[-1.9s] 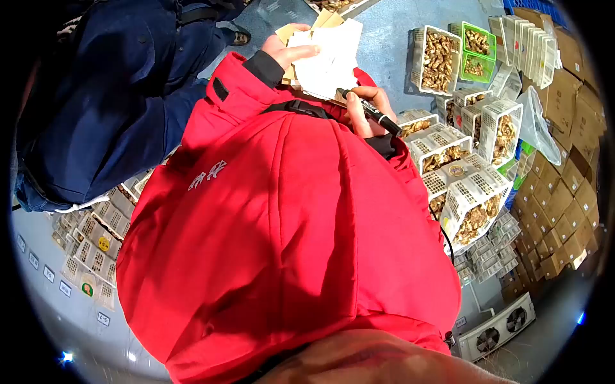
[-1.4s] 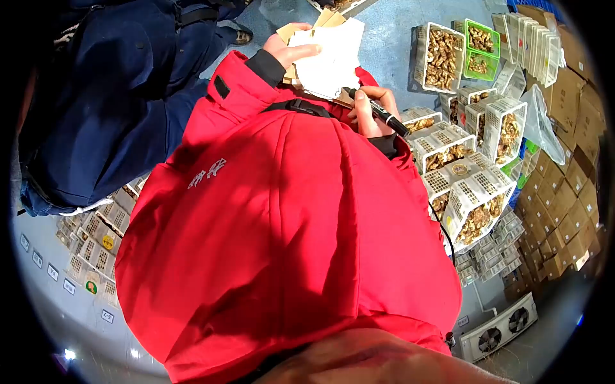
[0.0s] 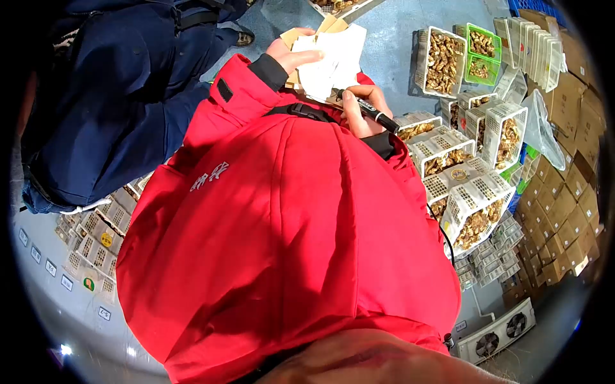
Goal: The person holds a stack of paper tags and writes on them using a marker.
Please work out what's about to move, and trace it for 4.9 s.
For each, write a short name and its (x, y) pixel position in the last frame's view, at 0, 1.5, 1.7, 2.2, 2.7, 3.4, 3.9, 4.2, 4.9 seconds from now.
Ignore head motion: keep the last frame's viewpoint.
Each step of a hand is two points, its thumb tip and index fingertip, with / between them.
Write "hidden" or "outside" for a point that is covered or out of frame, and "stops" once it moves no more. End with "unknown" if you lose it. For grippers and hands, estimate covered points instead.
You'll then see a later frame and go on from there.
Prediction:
stack of paper and cardboard tags: (325, 58) (329, 53) (330, 52) (334, 53) (344, 50) (325, 55) (322, 59) (320, 66) (316, 56)
black marker: (370, 111) (365, 101) (373, 103) (418, 76) (393, 3) (379, 88) (340, 100) (375, 94) (381, 78)
white paper tag: (328, 72) (329, 66) (328, 66) (384, 21) outside outside stops
rounded brown cardboard tag: hidden hidden hidden hidden (349, 44) (328, 69) (325, 67) (332, 61) (320, 71)
left hand: (318, 56)/(316, 36) (302, 38)/(316, 32) (293, 32)/(317, 30) (322, 45)/(326, 22) (327, 49)/(322, 29) (312, 56)/(309, 36) (307, 58)/(307, 40) (302, 57)/(304, 37) (307, 55)/(302, 37)
right hand: (347, 95)/(352, 95) (344, 102)/(359, 87) (348, 101)/(367, 86) (394, 63)/(416, 52) outside (358, 77)/(360, 71) (330, 106)/(331, 97) (359, 90)/(357, 79) (359, 65)/(361, 51)

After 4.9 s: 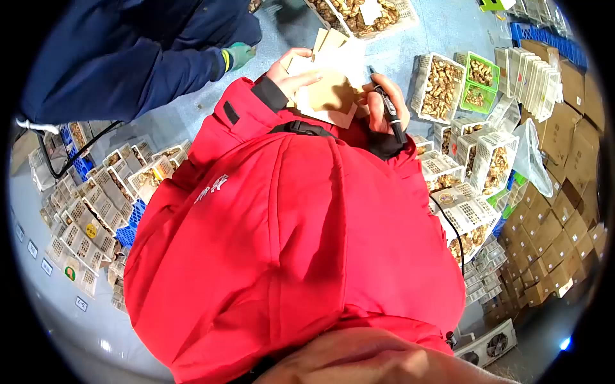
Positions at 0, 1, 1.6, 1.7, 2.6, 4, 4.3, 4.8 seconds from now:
stack of paper and cardboard tags: (327, 77) (329, 73) (331, 74) (331, 73) (329, 71) (325, 72) (325, 68) (338, 68)
black marker: (388, 107) (364, 107) (374, 109) (371, 113) (364, 118) (372, 112) (356, 106) (386, 106)
rounded brown cardboard tag: (329, 91) (328, 88) (334, 90) (333, 90) (333, 85) (327, 84) (327, 84) (333, 74)
right hand: (369, 92)/(373, 79) (341, 91)/(348, 90) (357, 94)/(361, 96) (352, 98)/(358, 98) (342, 104)/(346, 105) (354, 90)/(357, 86) (337, 105)/(352, 89) (371, 91)/(378, 87)

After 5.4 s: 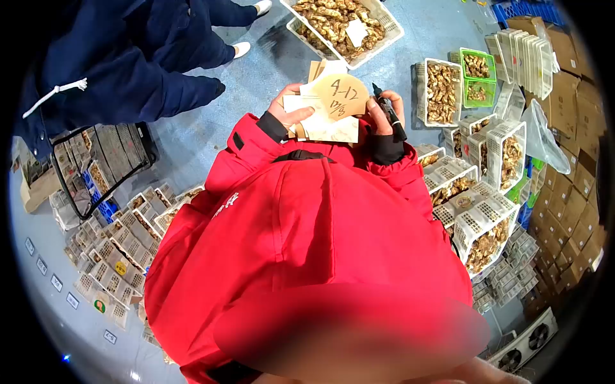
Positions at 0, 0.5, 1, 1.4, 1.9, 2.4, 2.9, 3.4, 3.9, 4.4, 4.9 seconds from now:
stack of paper and cardboard tags: (320, 108) (308, 127) (298, 139) (333, 137) (361, 171) (385, 188) (402, 303) (417, 312) (418, 328) (435, 330) (430, 337)
black marker: (389, 112) (349, 90) (357, 101) (365, 113) (395, 163) (426, 197) (415, 318) (399, 333) (389, 338) (411, 352) (409, 360)
rounded brown cardboard tag: (341, 96) (331, 79) hidden hidden hidden hidden hidden hidden hidden hidden hidden
left hand: (311, 110)/(307, 88) (292, 138)/(288, 118) (290, 148)/(282, 136) (318, 137)/(319, 120) (353, 168)/(356, 153) (382, 182)/(388, 168) (409, 304)/(409, 296) (422, 312)/(423, 309) (422, 328)/(421, 327) (439, 330)/(436, 329) (434, 338)/(432, 335)
right hand: (375, 103)/(381, 95) (352, 83)/(345, 81) (332, 71)/(332, 72) (361, 102)/(357, 103) (398, 155)/(391, 148) (431, 194)/(431, 179) (418, 317)/(423, 312) (403, 334)/(405, 328) (393, 339)/(394, 334) (415, 351)/(415, 349) (410, 360)/(410, 359)

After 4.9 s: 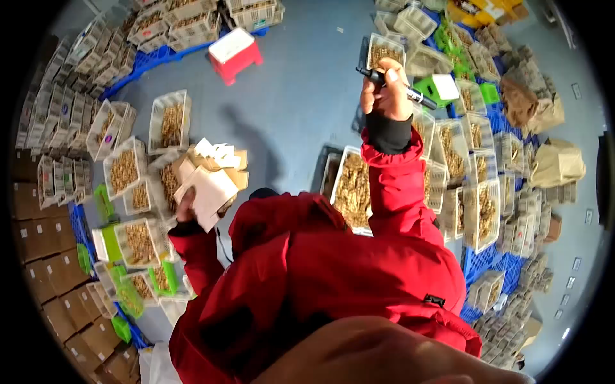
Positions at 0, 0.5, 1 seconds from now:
stack of paper and cardboard tags: (211, 180) outside outside
black marker: (396, 88) outside outside
left hand: (186, 190)/(201, 174) outside outside
right hand: (393, 73)/(379, 65) outside outside

